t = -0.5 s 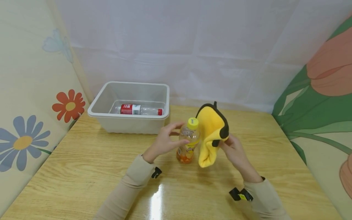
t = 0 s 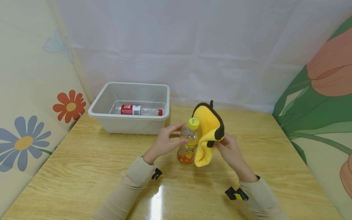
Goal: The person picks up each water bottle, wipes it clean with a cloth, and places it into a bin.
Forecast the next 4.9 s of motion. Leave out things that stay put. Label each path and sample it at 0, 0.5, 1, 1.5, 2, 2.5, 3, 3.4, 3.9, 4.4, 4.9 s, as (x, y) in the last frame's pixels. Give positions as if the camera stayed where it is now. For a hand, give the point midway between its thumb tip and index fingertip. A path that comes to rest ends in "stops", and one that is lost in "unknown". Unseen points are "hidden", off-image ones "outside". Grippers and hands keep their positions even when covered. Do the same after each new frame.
yellow cloth with black trim: (208, 133) (205, 137) (203, 142) (200, 153) (201, 154) (207, 151) (211, 144) (213, 136) (212, 133) (208, 136) (205, 140)
right hand: (214, 138) (209, 141) (206, 144) (203, 152) (205, 151) (212, 151) (218, 147) (222, 140) (218, 137) (214, 139) (210, 143)

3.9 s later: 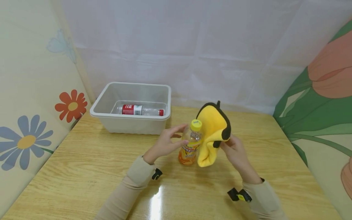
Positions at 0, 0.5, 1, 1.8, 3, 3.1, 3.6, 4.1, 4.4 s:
yellow-capped juice bottle: (191, 144) (191, 144) (190, 144) (190, 144) (188, 136) (186, 132) (179, 111) (170, 90) (162, 79)
yellow cloth with black trim: (213, 133) (209, 136) (206, 141) (202, 154) (209, 150) (209, 150) (211, 150) stops
left hand: (191, 134) (191, 135) (190, 134) (191, 134) (190, 131) (188, 128) (179, 105) (168, 82) (160, 70)
right hand: (220, 137) (215, 139) (211, 144) (206, 152) (216, 151) (216, 152) (219, 152) stops

